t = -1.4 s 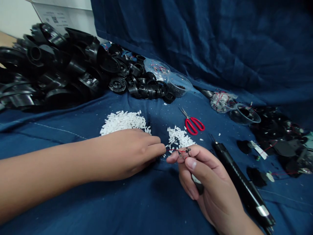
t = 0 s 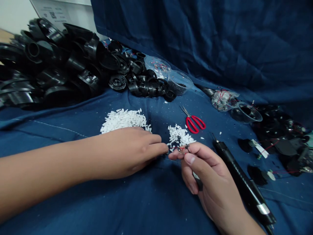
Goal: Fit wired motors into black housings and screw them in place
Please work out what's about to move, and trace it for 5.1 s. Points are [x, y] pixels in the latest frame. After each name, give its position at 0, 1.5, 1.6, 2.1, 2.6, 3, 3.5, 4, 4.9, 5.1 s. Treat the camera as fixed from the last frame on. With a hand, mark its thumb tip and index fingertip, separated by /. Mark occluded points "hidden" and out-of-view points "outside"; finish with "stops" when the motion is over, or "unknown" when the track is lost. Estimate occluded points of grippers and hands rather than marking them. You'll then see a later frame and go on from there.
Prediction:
small silver motor with red and black wires: [196, 176] [196, 176] [196, 176] [195, 175] [197, 171] [197, 168] [216, 163] [223, 160] [237, 160] [235, 158]
left hand: [151, 158]/[160, 157] [150, 156]/[168, 154] [150, 156]/[170, 152] [150, 155]/[169, 153] [152, 157]/[160, 158] [150, 157]/[157, 158] [155, 156]/[166, 151] [161, 152]/[172, 142] [168, 157]/[175, 143] [166, 161]/[173, 154]
right hand: [183, 150]/[179, 157] [182, 147]/[178, 153] [182, 146]/[178, 153] [182, 148]/[177, 155] [186, 145]/[179, 150] [189, 142]/[183, 153] [212, 136]/[206, 142] [217, 129]/[206, 133] [230, 128]/[221, 136] [231, 127]/[221, 134]

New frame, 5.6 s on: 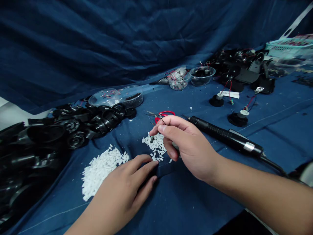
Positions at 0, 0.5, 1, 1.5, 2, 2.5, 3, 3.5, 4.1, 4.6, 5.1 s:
small silver motor with red and black wires: [176, 146] [176, 144] [177, 144] [175, 146] [175, 145] [173, 149] [180, 144] stops
left hand: [153, 177]/[160, 163] [156, 170]/[159, 153] [150, 163]/[147, 154] [151, 164]/[152, 148] [146, 159]/[144, 145] [148, 163]/[150, 149] [159, 176]/[164, 166] [162, 176]/[164, 156] [163, 175]/[163, 154] [169, 183]/[174, 160] [142, 167]/[145, 154]
right hand: [157, 123]/[154, 134] [158, 121]/[155, 133] [160, 120]/[157, 134] [157, 123]/[156, 137] [157, 123]/[156, 137] [155, 126]/[155, 140] [163, 118]/[162, 131] [164, 117]/[165, 130] [165, 116]/[166, 129] [164, 117]/[165, 128] [163, 119]/[164, 132]

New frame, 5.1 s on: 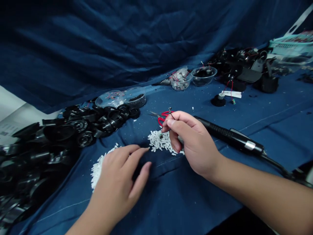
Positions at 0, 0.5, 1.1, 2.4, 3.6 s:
small silver motor with red and black wires: [180, 140] [162, 167] [161, 176] [153, 165] [147, 158]
left hand: [147, 163]/[149, 151] [145, 174]/[148, 172] [145, 173]/[142, 175] [138, 166]/[135, 173] [131, 169]/[140, 168]
right hand: [166, 118]/[167, 130] [154, 157]/[144, 145] [156, 170]/[144, 147] [144, 164]/[150, 160] [145, 157]/[147, 148]

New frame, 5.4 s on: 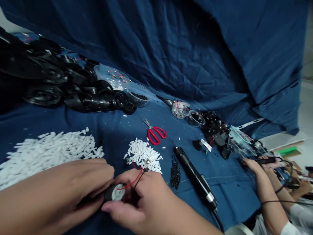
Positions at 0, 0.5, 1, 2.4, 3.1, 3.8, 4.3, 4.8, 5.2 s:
small silver motor with red and black wires: [115, 193] [115, 190] [116, 193] hidden hidden hidden hidden hidden [124, 228]
right hand: [100, 227]/[108, 199] [94, 220]/[112, 201] [96, 216]/[103, 198] unknown

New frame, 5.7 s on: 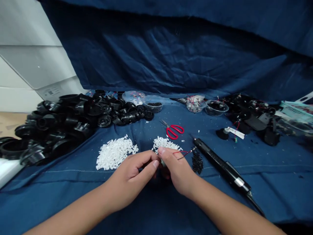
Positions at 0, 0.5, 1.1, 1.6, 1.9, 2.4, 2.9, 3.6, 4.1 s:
small silver motor with red and black wires: [163, 163] [168, 160] [158, 179] [157, 184] [153, 187] [152, 197] [157, 203] [164, 209] [159, 207]
left hand: [159, 160]/[153, 177] [148, 171]/[148, 171] [147, 177]/[148, 179] [143, 196]/[142, 197] [143, 198]/[138, 199] [145, 207]/[137, 205] [144, 204]/[138, 206] [145, 203]/[137, 204] [144, 204]/[139, 203]
right hand: [158, 148]/[159, 168] [165, 144]/[168, 164] [151, 159]/[156, 183] [141, 189]/[159, 188] [141, 189]/[157, 189] [139, 198]/[152, 198] [144, 201]/[152, 202] [148, 205]/[155, 205] [146, 201]/[152, 204]

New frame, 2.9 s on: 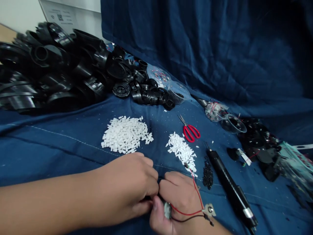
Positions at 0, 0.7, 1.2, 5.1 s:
small silver motor with red and black wires: [166, 210] [165, 214] [163, 211] [184, 186]
left hand: [150, 207]/[146, 209] [151, 205]/[144, 206] [150, 206]/[147, 205] [150, 153]/[158, 149]
right hand: [150, 202]/[159, 206] [146, 203]/[154, 205] [147, 199]/[154, 205] [170, 172]/[181, 176]

